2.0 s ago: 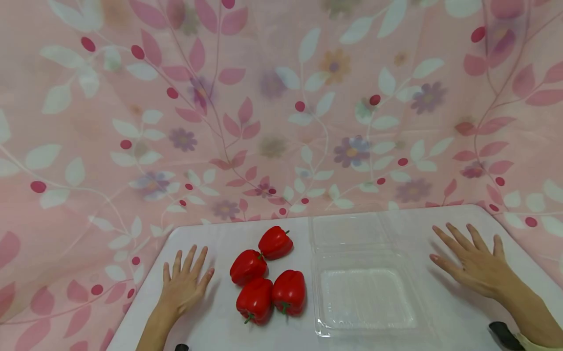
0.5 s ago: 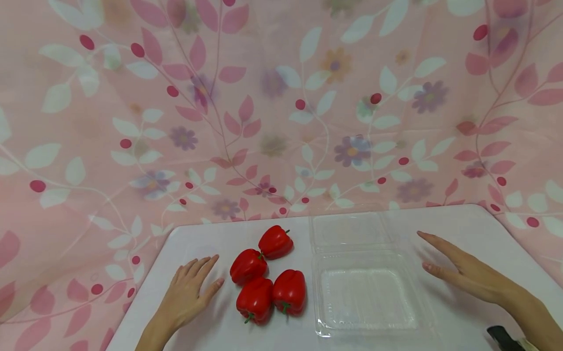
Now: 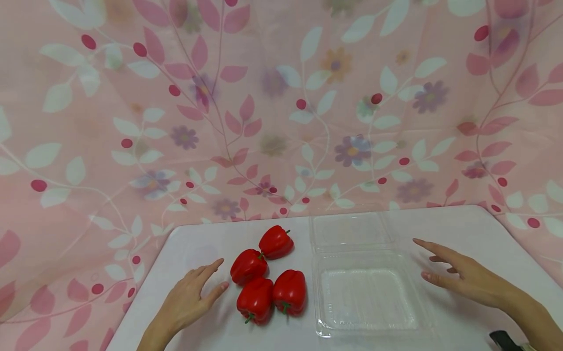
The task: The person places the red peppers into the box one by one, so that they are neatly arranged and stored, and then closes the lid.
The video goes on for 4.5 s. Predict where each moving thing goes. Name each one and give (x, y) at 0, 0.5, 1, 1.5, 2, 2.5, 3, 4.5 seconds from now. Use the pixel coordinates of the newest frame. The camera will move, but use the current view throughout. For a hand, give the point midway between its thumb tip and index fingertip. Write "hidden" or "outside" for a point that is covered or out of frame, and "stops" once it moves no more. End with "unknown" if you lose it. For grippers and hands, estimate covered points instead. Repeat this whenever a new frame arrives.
left hand: (224, 275) (228, 281) (234, 287) (240, 295) (244, 300) stops
right hand: (419, 258) (418, 262) (415, 269) stops

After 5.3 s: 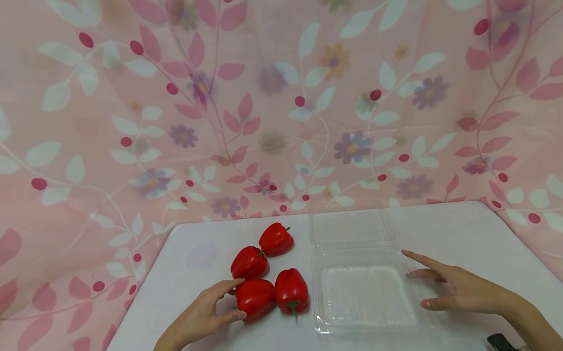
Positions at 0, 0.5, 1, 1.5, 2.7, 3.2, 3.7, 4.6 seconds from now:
red bell pepper: (255, 299) (252, 300) (249, 300) (249, 295) (284, 287) (298, 283) (313, 283) (340, 289)
left hand: (243, 300) (241, 301) (237, 299) (236, 295) (268, 287) (283, 283) (300, 283) (328, 290)

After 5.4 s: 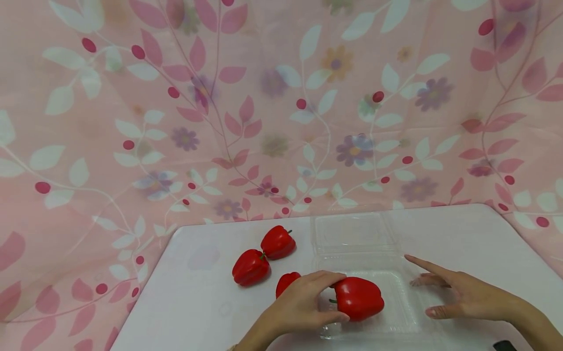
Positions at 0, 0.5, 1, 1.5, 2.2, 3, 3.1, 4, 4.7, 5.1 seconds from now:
red bell pepper: (358, 298) (366, 301) (379, 308) (389, 308) (399, 309) stops
left hand: (347, 299) (356, 302) (369, 310) (378, 310) (387, 312) (390, 313) (390, 312) (371, 302) (350, 292) (335, 288)

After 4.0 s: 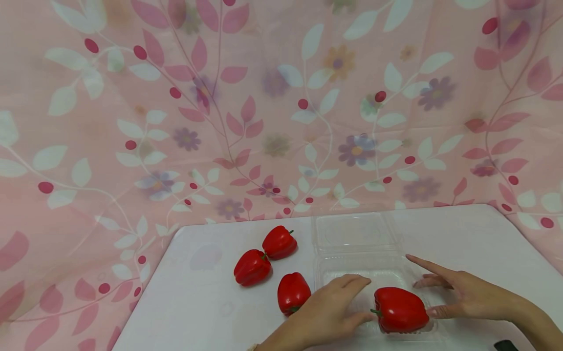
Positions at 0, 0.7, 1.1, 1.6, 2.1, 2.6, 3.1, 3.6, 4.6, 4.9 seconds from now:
left hand: (373, 303) (352, 293) (337, 289) (323, 289) (315, 292) (308, 297) (302, 297) (299, 298) (294, 300) (293, 300)

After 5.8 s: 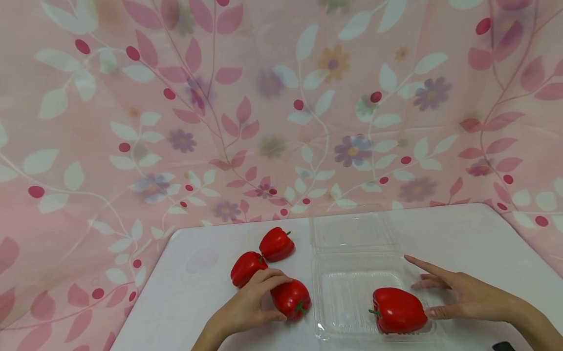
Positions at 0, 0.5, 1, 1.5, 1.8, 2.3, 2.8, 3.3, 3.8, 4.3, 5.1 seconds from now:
red bell pepper: (290, 298) (289, 298) (289, 298) (287, 298) (286, 299) (285, 298) (283, 297) (282, 294) (283, 292) (290, 291) (311, 293)
left hand: (288, 302) (288, 302) (288, 300) (287, 302) (287, 303) (286, 302) (284, 300) (283, 297) (284, 296) (292, 295) (313, 295)

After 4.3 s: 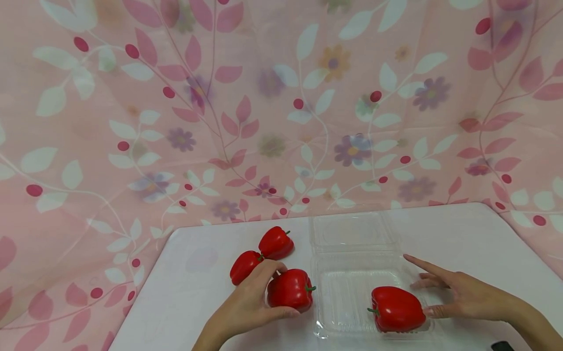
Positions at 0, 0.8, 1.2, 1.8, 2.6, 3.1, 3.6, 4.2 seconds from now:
red bell pepper: (290, 291) (311, 292) (322, 294) (334, 297) (345, 302) (348, 306) stops
left hand: (292, 294) (313, 294) (324, 298) (336, 299) (349, 306) (351, 311) (352, 314) (352, 317)

